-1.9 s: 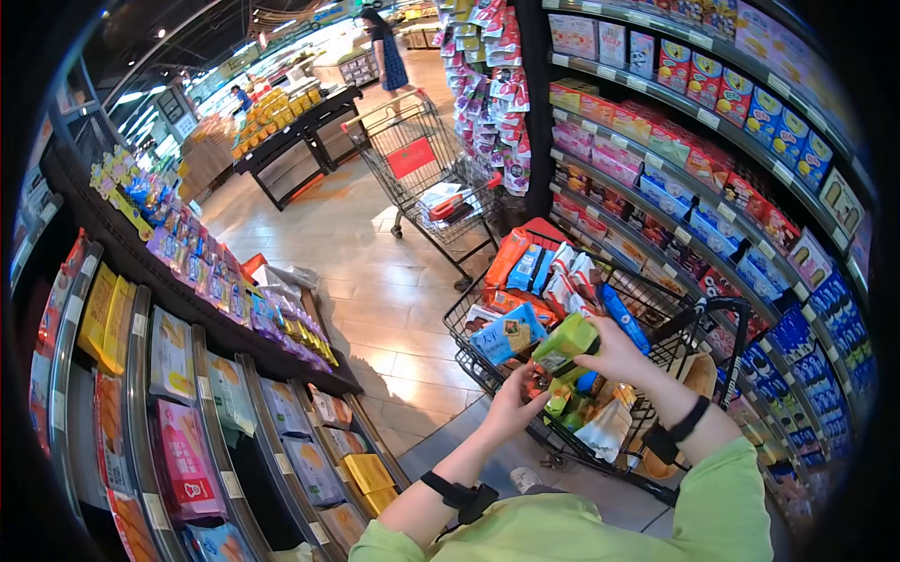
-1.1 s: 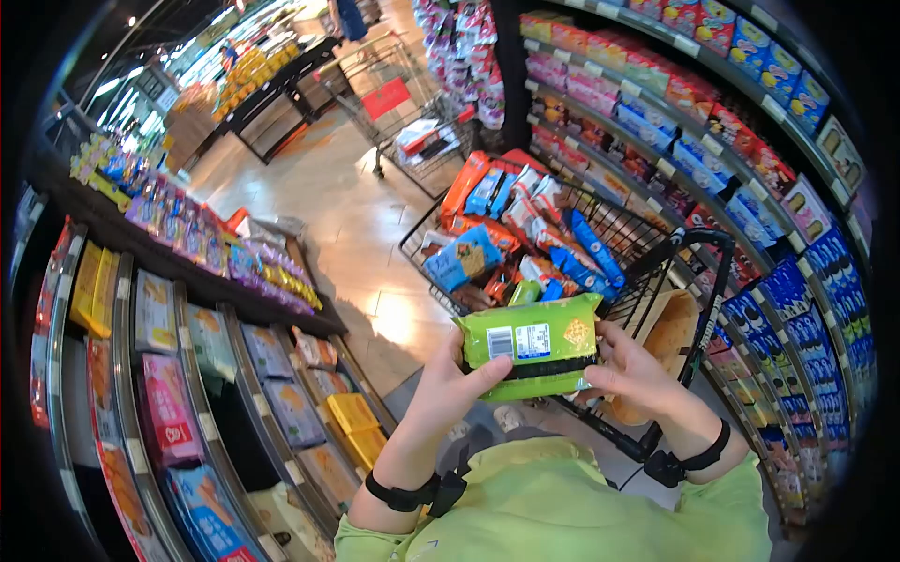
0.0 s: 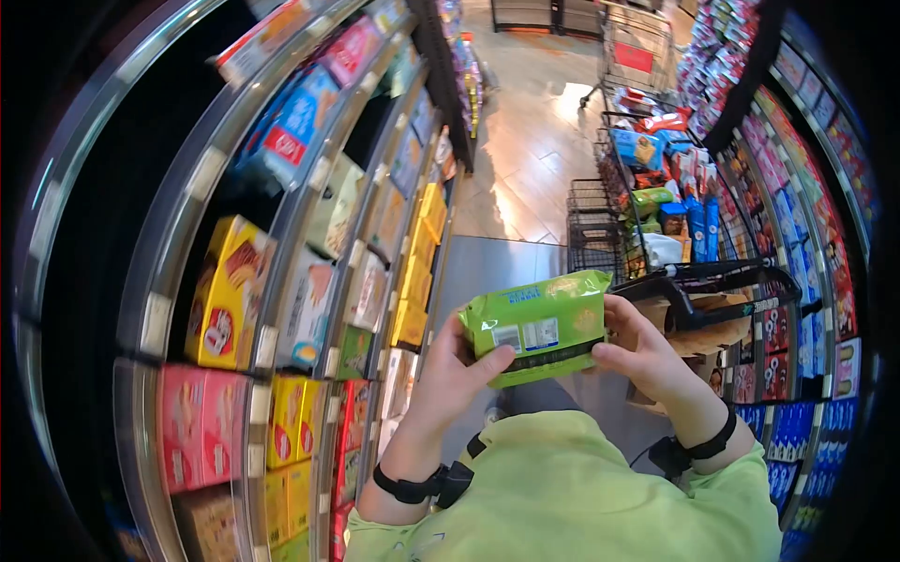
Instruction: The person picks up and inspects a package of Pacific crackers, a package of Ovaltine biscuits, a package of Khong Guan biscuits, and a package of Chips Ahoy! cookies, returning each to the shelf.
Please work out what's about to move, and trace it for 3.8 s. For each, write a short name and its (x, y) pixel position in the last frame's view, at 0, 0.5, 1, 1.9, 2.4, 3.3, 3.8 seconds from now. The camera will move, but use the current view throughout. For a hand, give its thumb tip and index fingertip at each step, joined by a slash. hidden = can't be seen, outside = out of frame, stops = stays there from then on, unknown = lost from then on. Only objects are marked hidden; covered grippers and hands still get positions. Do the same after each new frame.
green Pacific cracker pack: (536, 330) (408, 479) outside outside hidden hidden hidden
left hand: (510, 349)/(491, 309) (404, 513)/(400, 522) outside/(414, 558) outside unknown
right hand: (592, 355)/(585, 304) (454, 474)/(436, 427) (487, 559)/(418, 550) outside unknown

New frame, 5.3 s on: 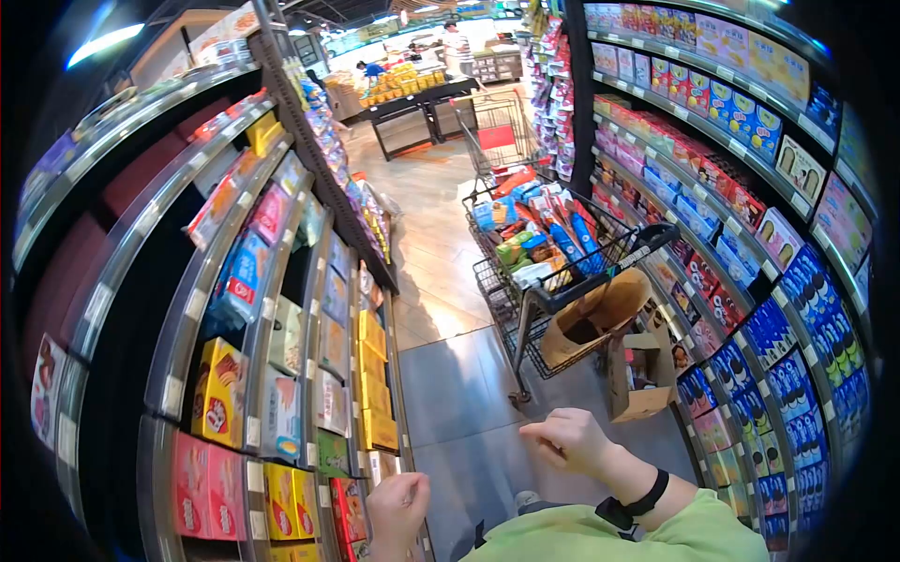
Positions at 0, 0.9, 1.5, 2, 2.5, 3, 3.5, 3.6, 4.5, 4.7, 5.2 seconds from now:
green Pacific cracker pack: (512, 249) (512, 249) (512, 249) (507, 247) (517, 180) (505, 200) (476, 267) (458, 311) outside hidden hidden
left hand: (425, 481)/(421, 481) (483, 276)/(482, 274) (528, 263)/(529, 249) (509, 248)/(499, 227) (505, 192)/(493, 192) (497, 194)/(474, 198) (466, 288)/(430, 284) (450, 347)/(414, 339) unknown
right hand: (541, 442)/(527, 433) (573, 238)/(569, 228) (548, 226)/(544, 224) (515, 241)/(508, 237) (529, 163)/(521, 167) (534, 175)/(521, 181) (514, 230)/(488, 231) (499, 272)/(468, 269) unknown

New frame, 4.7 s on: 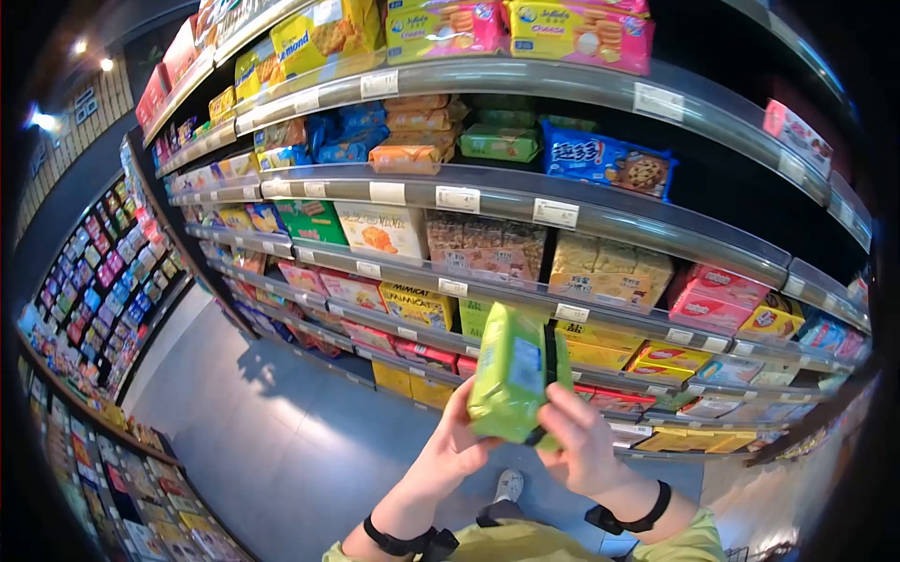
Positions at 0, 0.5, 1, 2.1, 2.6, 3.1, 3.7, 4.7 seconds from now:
green Pacific cracker pack: (517, 375) (512, 299) (498, 263) (530, 202) (479, 153) (484, 123) (492, 126) (497, 133)
left hand: (486, 447)/(480, 376) (476, 302)/(488, 281) (461, 263)/(482, 252) (494, 247)/(495, 197) (452, 174)/(458, 126) (436, 130)/(438, 110) (474, 154)/(468, 133) (478, 264)/(477, 264)
right hand: (548, 428)/(551, 395) (569, 309)/(584, 266) (539, 276)/(548, 244) (528, 200)/(548, 187) (522, 170)/(497, 116) (519, 137)/(509, 102) (517, 126)/(515, 107) (557, 327)/(558, 311)

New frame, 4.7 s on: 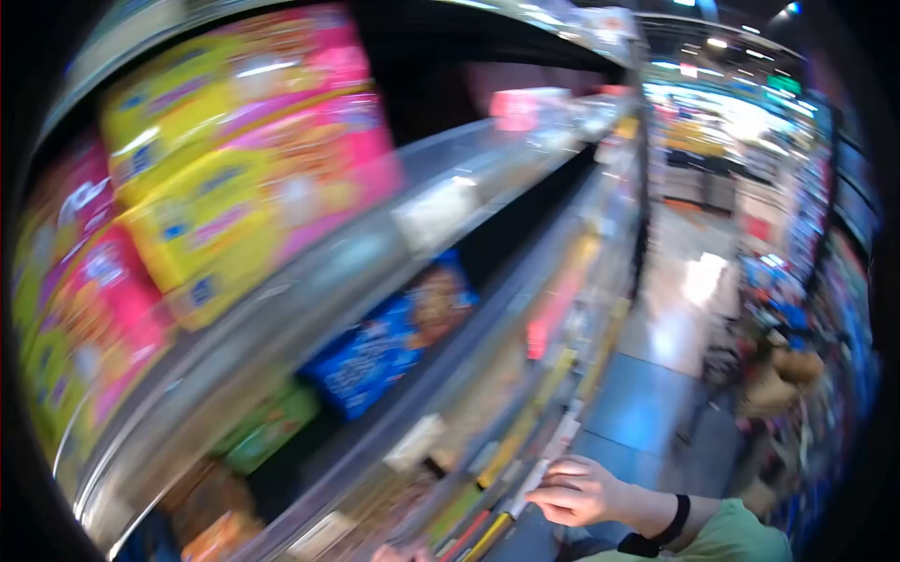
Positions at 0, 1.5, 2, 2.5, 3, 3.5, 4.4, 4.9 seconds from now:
orange Ovaltine biscuit pack: hidden hidden (760, 278) (760, 278) (762, 276) (744, 196) (705, 187) (704, 186)
left hand: (420, 549)/(422, 552) (714, 272)/(713, 268) (704, 252)/(704, 248) (718, 231)/(717, 227) (720, 225)/(720, 222) (717, 207)/(716, 202) (688, 190)/(685, 191) (688, 188)/(685, 191)
right hand: (542, 497)/(531, 492) (744, 286)/(743, 281) (741, 238)/(744, 238) (763, 293)/(759, 289) (765, 288)/(764, 286) (757, 207)/(758, 206) (723, 195)/(718, 196) (722, 196)/(721, 198)

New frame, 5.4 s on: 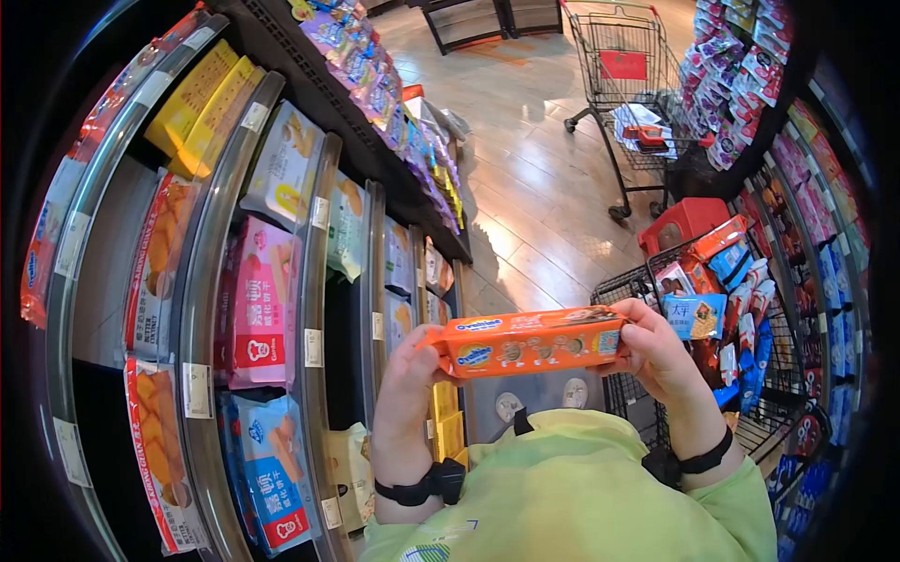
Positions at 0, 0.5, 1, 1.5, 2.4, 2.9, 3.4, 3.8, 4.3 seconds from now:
orange Ovaltine biscuit pack: (523, 344) (536, 334) (551, 357) (542, 361) (544, 368) (520, 369) (357, 438) (265, 502) (243, 497)
left hand: (424, 349)/(453, 333) (453, 345)/(444, 301) (477, 382)/(460, 327) (468, 387)/(461, 350) (460, 402)/(443, 402) (434, 398)/(423, 406) (346, 472)/(331, 464) (274, 539)/(261, 528) (270, 557)/(257, 527)
right hand: (623, 325)/(610, 314) (619, 361)/(617, 291) (620, 373)/(617, 323) (622, 372)/(619, 330) (618, 370)/(642, 367) (602, 368)/(620, 369) (477, 383)/(487, 360) (328, 440)/(328, 429) (291, 418)/(274, 412)

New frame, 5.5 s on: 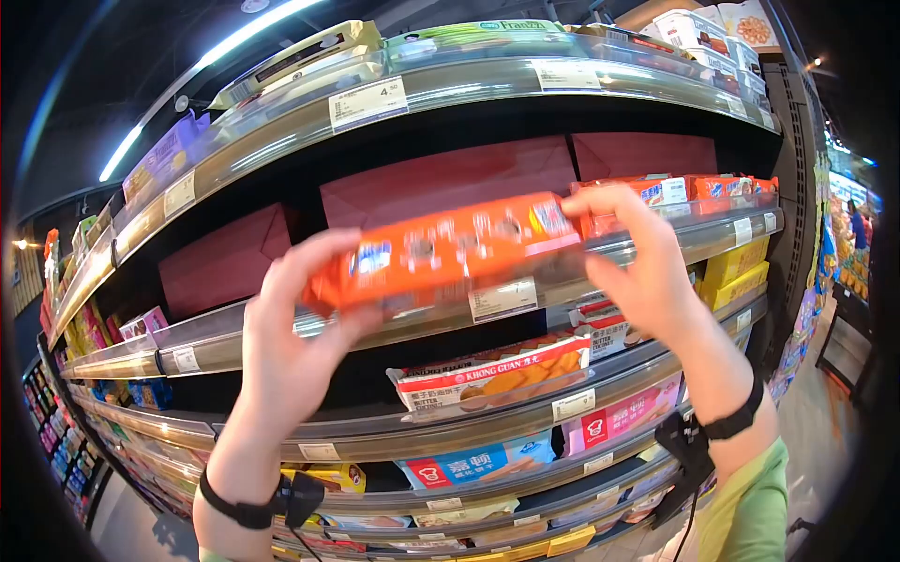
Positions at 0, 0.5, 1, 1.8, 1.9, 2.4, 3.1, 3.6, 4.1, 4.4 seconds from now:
orange Ovaltine biscuit pack: (444, 253) (468, 215) (490, 238) (491, 234) (491, 230) (494, 229) (492, 231) (492, 231) hidden hidden
left hand: (372, 316)/(354, 244) (403, 241)/(403, 203) (416, 234)/(427, 223) (403, 238)/(418, 220) (403, 239)/(415, 222) (413, 235)/(411, 218) (520, 527)/(525, 521) (580, 519)/(588, 513) outside outside
right hand: (582, 256)/(573, 210) (557, 201)/(550, 177) (586, 202)/(561, 195) (600, 209)/(569, 190) (608, 214)/(576, 192) (645, 272)/(622, 254) (688, 504)/(680, 496) outside unknown

